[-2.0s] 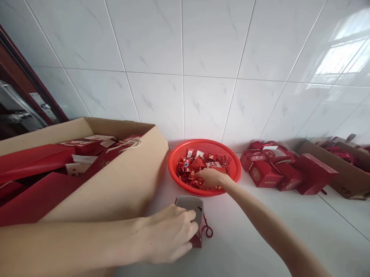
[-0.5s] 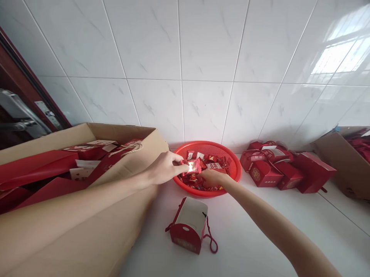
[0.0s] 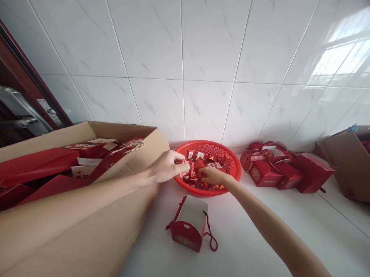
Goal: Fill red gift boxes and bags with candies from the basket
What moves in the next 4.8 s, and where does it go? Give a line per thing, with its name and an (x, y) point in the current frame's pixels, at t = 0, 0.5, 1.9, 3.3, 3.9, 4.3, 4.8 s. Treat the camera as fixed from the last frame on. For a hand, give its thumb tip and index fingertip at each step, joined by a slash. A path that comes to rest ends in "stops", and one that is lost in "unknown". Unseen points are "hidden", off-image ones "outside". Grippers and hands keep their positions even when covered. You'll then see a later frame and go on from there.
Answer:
right hand: (204, 181)/(201, 182) (202, 184)/(201, 185) (199, 165)/(199, 168) unknown

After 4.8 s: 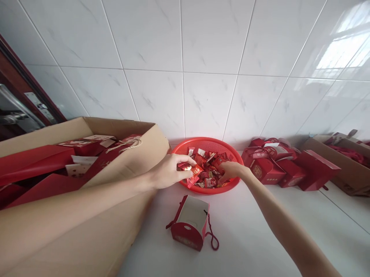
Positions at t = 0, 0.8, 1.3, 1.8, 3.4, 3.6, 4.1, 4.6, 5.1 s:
handful of wrapped candies: (190, 171) (189, 169) (190, 167) (192, 170) (192, 171) (192, 171) (192, 172) (190, 173) (191, 186)
red and white snack packet: hidden hidden hidden hidden hidden (207, 163) (209, 173) (206, 185) (208, 183)
left hand: (194, 173)/(197, 167) (194, 174)/(197, 158) (197, 175)/(198, 153) (195, 173)/(199, 159) (193, 174)/(198, 161) (194, 174)/(199, 162) (195, 176)/(200, 170) (189, 178)/(195, 175) (194, 190)/(200, 188)
right hand: (219, 182)/(221, 176) (215, 164)/(212, 162) (201, 166)/(196, 160) (205, 162)/(202, 160) (202, 180)/(206, 178) (206, 162)/(210, 166) (214, 166)/(218, 164) (209, 176)/(212, 176) (210, 171)/(213, 171)

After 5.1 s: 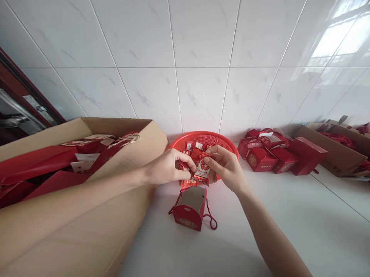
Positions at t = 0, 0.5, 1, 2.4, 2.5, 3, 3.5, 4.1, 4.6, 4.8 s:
handful of wrapped candies: (188, 173) (190, 176) (189, 173) (193, 163) (193, 163) (195, 167) (196, 174) (191, 186) (180, 194) (181, 193)
small red candy packet: (187, 184) (193, 186) (252, 257) (252, 257) (252, 257) (252, 257) (250, 251) (212, 179) (198, 171) (196, 171)
red and white snack packet: (202, 168) (204, 167) (203, 160) (217, 168) (217, 168) (249, 176) hidden hidden hidden hidden
left hand: (190, 176)/(196, 175) (199, 180)/(201, 180) (200, 169)/(202, 172) (200, 163)/(202, 151) (201, 163)/(203, 151) (203, 165)/(204, 165) (206, 172)/(204, 172) (202, 182)/(205, 184) (190, 194)/(193, 197) (194, 193)/(192, 194)
right hand: (203, 157)/(208, 158) (205, 157)/(209, 158) (203, 165)/(203, 161) (211, 167)/(208, 168) (211, 166)/(209, 168) (243, 171)/(240, 173) (251, 253)/(252, 255) (207, 169)/(215, 175) (193, 160)/(202, 165) (192, 165)/(200, 170)

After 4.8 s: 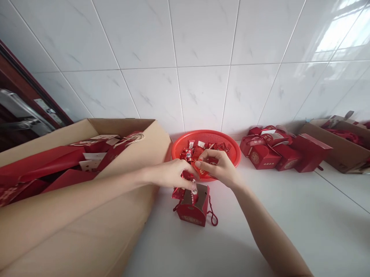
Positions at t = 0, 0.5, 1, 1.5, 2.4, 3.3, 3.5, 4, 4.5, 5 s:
red gift box with cord handle: (193, 206) (193, 206) (203, 204) (203, 204) (203, 206) (202, 205) (203, 208) stops
handful of wrapped candies: (185, 189) (177, 196) (182, 188) (181, 194) (190, 159) hidden hidden hidden hidden hidden
small red candy packet: (198, 166) (199, 181) hidden hidden hidden hidden hidden hidden hidden hidden
red and white snack packet: hidden hidden (219, 162) (214, 181) (211, 168) (208, 175) (205, 182) hidden hidden hidden
left hand: (197, 189)/(195, 190) (189, 194)/(186, 197) (188, 185)/(192, 185) (189, 189)/(193, 193) (195, 158)/(205, 156) (199, 194)/(192, 200) (198, 203)/(191, 200) (193, 218)/(206, 195) (194, 219)/(203, 195) (200, 206)/(210, 194)
right hand: (195, 162)/(203, 167) (197, 175)/(201, 178) (217, 153)/(210, 148) (210, 167)/(199, 162) (196, 182)/(202, 167) (213, 172)/(212, 173) (211, 180)/(208, 182) (210, 191)/(204, 192) (217, 188)/(216, 187) (214, 190)/(215, 189)

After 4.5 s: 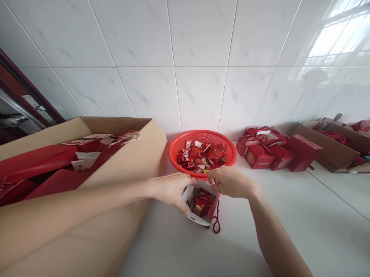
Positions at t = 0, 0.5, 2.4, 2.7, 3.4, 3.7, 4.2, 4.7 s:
red gift box with cord handle: (202, 205) (201, 208) (201, 208) (196, 210) (195, 211) (195, 213) (199, 213) (208, 205)
left hand: (190, 218)/(200, 194) (196, 205)/(207, 193) unknown
right hand: (213, 187)/(212, 186) (211, 189)/(211, 189) (210, 198)/(207, 188) (207, 193)/(200, 191) (204, 202)/(203, 200) (202, 206)/(200, 205) (203, 200)/(203, 203) (213, 193)/(215, 193)

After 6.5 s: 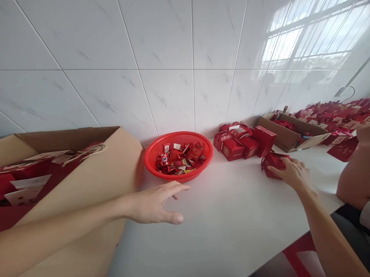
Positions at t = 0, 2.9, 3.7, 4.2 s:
red gift bag with window: hidden (126, 160) (162, 209) (168, 201)
left hand: (185, 221)/(189, 188) (98, 167)/(104, 152) (156, 187)/(156, 197) (175, 175)/(178, 167)

